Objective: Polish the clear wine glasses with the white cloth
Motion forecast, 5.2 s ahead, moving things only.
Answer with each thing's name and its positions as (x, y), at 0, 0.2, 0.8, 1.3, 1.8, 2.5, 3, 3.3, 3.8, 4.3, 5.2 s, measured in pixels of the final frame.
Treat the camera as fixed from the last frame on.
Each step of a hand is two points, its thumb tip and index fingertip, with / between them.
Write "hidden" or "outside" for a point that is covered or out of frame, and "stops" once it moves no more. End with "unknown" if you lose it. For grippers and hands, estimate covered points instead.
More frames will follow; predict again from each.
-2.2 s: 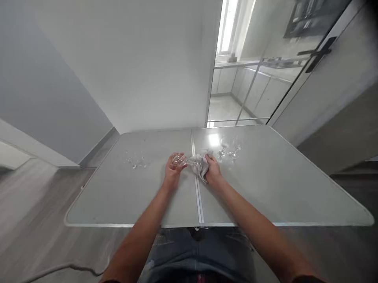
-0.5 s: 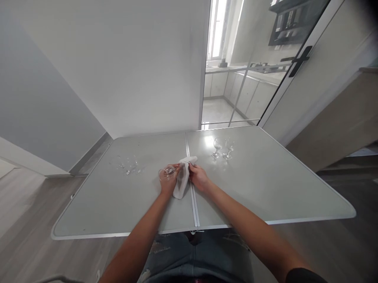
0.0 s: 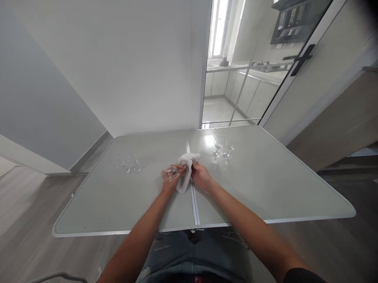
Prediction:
white cloth: (185, 172) (186, 176) (188, 175) (191, 176) (192, 161) (194, 168) (195, 181) (192, 183) (192, 179) (244, 187) (245, 165)
clear wine glass: (172, 171) (169, 170) (169, 172) (173, 170) (177, 173) (175, 165) (181, 163) (188, 168) (185, 168) (234, 159) (240, 153)
left hand: (184, 168)/(182, 168) (181, 166)/(179, 167) (182, 167)/(180, 167) (185, 171)/(183, 170) (190, 173)/(187, 171) (186, 168)/(182, 163) (185, 167)/(181, 159) (187, 170)/(187, 165) (187, 170)/(187, 165) (187, 168)/(189, 163) (186, 167)/(188, 169)
right hand: (192, 160)/(189, 162) (191, 161)/(189, 164) (191, 160)/(189, 165) (186, 164)/(184, 167) (189, 163)/(187, 165) (200, 162)/(195, 163) (184, 173)/(183, 169) (186, 174)/(184, 170) (187, 171)/(186, 173) (234, 167)/(232, 168) (240, 152)/(240, 153)

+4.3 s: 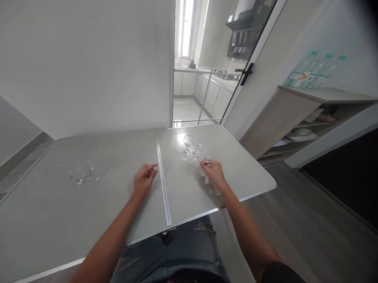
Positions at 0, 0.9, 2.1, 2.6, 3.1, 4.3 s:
white cloth: (209, 181) (210, 161) (206, 159) (209, 165) (191, 175) (156, 158)
clear wine glass: (200, 157) (205, 151) (201, 149) (204, 145) stops
clear wine glass: (92, 171) (92, 171) (92, 171) (92, 171) (92, 171) (153, 165)
left hand: (156, 171)/(158, 166) (155, 170)/(158, 172) (155, 170)/(158, 173) (114, 180)/(105, 182) (108, 172)/(95, 173) (153, 174)/(150, 165)
right hand: (201, 164)/(199, 165) (205, 150)/(205, 151) (199, 155)/(206, 151) (204, 164)/(209, 160) (199, 164)/(196, 171) (157, 161)/(159, 160)

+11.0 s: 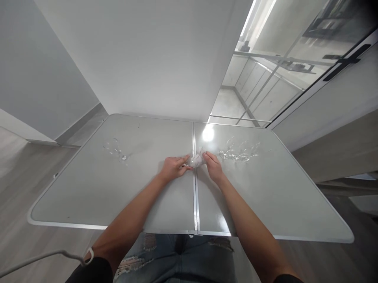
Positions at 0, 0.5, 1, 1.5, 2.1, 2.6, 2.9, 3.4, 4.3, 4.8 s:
white cloth: (197, 160) (197, 160) (196, 160) (214, 148) (192, 162) (197, 167) (192, 163) (202, 174) (194, 148) (194, 161)
clear wine glass: (193, 162) (192, 162) (193, 162) (193, 157) (192, 164) (195, 166) (194, 165) (200, 167) (191, 158) (194, 157)
left hand: (191, 168)/(190, 157) (191, 168)/(190, 157) (191, 169)/(189, 159) (188, 163)/(189, 164) (189, 169)/(186, 171) (190, 169)/(188, 169) (185, 164)/(182, 170) (193, 171)/(193, 168) (189, 163)/(185, 168) (189, 161)/(187, 159)
right hand: (204, 153)/(203, 160) (204, 154)/(200, 159) (203, 155)/(201, 160) (229, 148)/(218, 140) (205, 155)/(195, 164) (198, 161)/(193, 163) (195, 173)/(191, 166) (200, 159)/(199, 163) (191, 165)/(186, 160) (201, 153)/(199, 153)

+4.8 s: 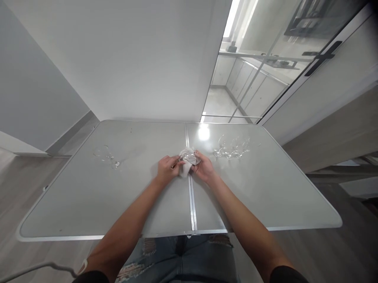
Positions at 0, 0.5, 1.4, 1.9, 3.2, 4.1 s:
white cloth: (187, 161) (191, 145) (188, 157) (188, 160) (187, 161) (190, 165)
clear wine glass: (187, 157) (182, 155) (182, 158) (182, 157) (176, 153) (177, 154)
left hand: (183, 162)/(181, 160) (177, 158)/(176, 160) (180, 157)/(180, 161) (181, 159)/(184, 158) (180, 160)/(176, 146) (177, 160)/(177, 148)
right hand: (194, 153)/(192, 153) (185, 164)/(179, 162) (188, 156)/(188, 155) (183, 162)/(188, 162) (184, 163)/(186, 160) (187, 161)/(188, 158)

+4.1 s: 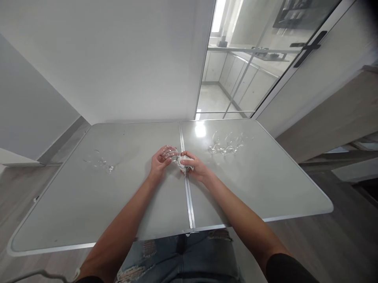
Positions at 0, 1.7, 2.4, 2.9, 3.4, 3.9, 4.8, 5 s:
white cloth: (185, 164) (186, 159) (189, 155) (184, 157) (186, 155) (182, 159) (184, 158) (185, 156)
clear wine glass: (171, 154) (170, 155) (176, 162) (167, 161) (169, 161) (163, 159) (166, 159) (166, 159)
left hand: (171, 160)/(170, 148) (171, 161)/(171, 148) (185, 168)/(182, 164) (177, 160)/(173, 158) stops
right hand: (181, 161)/(183, 158) (180, 159)/(183, 158) (192, 149)/(190, 152) (189, 150)/(186, 151) stops

